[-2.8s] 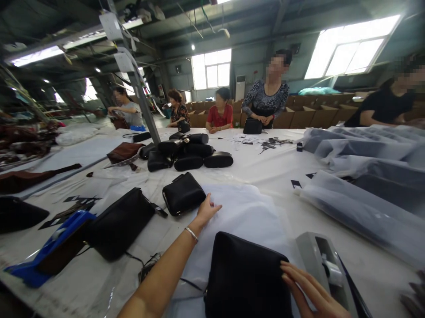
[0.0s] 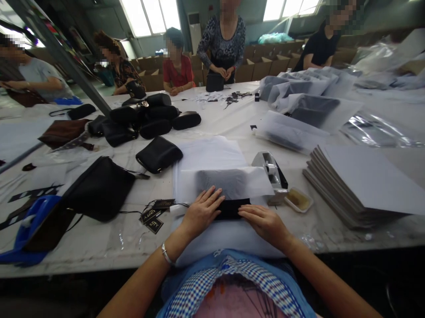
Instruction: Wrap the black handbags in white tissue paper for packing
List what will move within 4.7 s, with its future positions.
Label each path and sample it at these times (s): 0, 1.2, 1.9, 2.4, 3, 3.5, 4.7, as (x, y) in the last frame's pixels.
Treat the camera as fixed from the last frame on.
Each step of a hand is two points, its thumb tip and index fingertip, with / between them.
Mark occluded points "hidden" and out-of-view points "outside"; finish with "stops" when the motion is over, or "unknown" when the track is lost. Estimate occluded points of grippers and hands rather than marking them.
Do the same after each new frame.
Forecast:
white tissue paper sheet: (229, 185) (222, 190) (223, 192) (225, 196) (222, 196) (215, 196) (221, 194)
left hand: (218, 210)/(225, 198) (226, 219)/(225, 201) (218, 206)/(218, 208) (218, 206)/(217, 209) (219, 207)/(220, 208) (218, 191)/(224, 188) (223, 194)/(227, 187)
right hand: (246, 218)/(237, 215) (242, 216)/(241, 218) (241, 207)/(234, 192) (264, 198)/(252, 196) (235, 211)/(222, 207) (233, 185)/(231, 186) (229, 173)/(230, 174)

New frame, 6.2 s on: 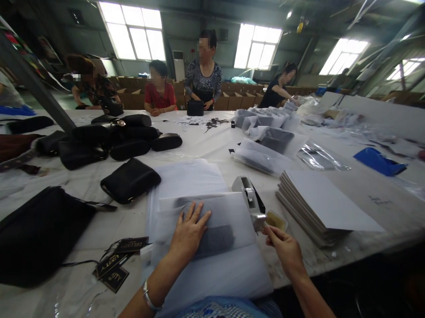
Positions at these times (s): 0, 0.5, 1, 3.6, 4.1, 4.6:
left hand: (201, 224)/(210, 213) (202, 225)/(210, 212) (203, 225)/(211, 212) (200, 220)/(203, 203) (186, 215)/(181, 194) (186, 216)/(179, 194)
right hand: (265, 228)/(264, 228) (242, 218)/(238, 218) (215, 204)/(219, 201) unknown

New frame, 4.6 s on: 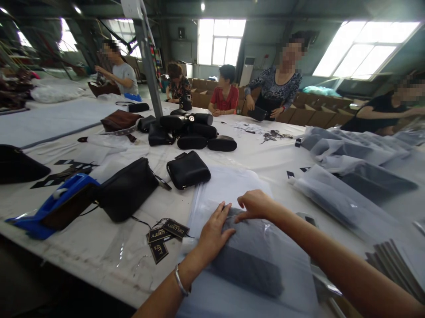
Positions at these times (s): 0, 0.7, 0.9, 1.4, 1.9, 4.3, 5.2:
black leather handbag: (247, 254) (247, 254) (248, 247) (259, 206) (309, 186) (374, 232) (374, 232)
black leather handbag: (127, 190) (127, 190) (127, 190) (127, 190) (127, 190) (190, 231) (238, 254)
white tissue paper sheet: (249, 252) (252, 253) (252, 246) (255, 206) (295, 186) (341, 210) (341, 210)
left hand: (231, 230)/(230, 204) (250, 237)/(248, 213) (242, 223)/(242, 203) (230, 197)/(221, 182) (255, 191)/(247, 173) (176, 253)/(178, 233) (196, 249)/(193, 235)
right hand: (235, 221)/(241, 210) (254, 286)/(245, 254) (265, 278)/(245, 242) (268, 212)/(262, 190) (309, 193)/(303, 181) unknown

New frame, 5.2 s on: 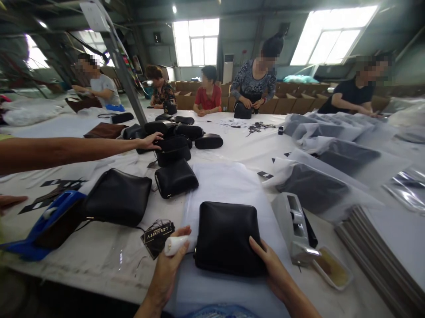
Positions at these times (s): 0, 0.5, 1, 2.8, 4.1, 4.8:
black leather handbag: (228, 238) (231, 232) (229, 232) (232, 219) (232, 235) (232, 235)
white tissue paper sheet: (226, 190) (226, 190) (226, 190) (217, 187) (232, 224) (233, 233)
left hand: (187, 239)/(186, 229) (187, 237)/(185, 230) (166, 241)/(159, 228) (212, 232)/(217, 219) (212, 250)/(220, 246) (226, 268)/(235, 253)
right hand: (252, 237)/(244, 230) (253, 234)/(250, 223) (331, 267)/(328, 253) (234, 172)/(230, 172) (257, 254)/(246, 244) (260, 303)/(251, 291)

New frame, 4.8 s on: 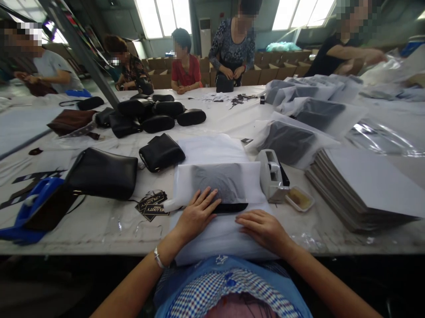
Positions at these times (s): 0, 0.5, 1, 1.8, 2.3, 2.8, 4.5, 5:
white tissue paper sheet: (219, 187) (218, 197) (219, 201) (219, 193) (218, 192) (217, 190) stops
left hand: (215, 213)/(221, 201) (216, 213)/(221, 200) (222, 222)/(223, 198) (209, 198)/(213, 198) (210, 195)/(214, 195) (212, 189)/(210, 189) (220, 195)/(227, 185) (219, 195)/(227, 185)
right hand: (243, 228)/(236, 221) (237, 241)/(235, 241) (235, 199)/(233, 202) (231, 200)/(235, 187) (236, 198)/(230, 187) (236, 185)/(234, 186) unknown

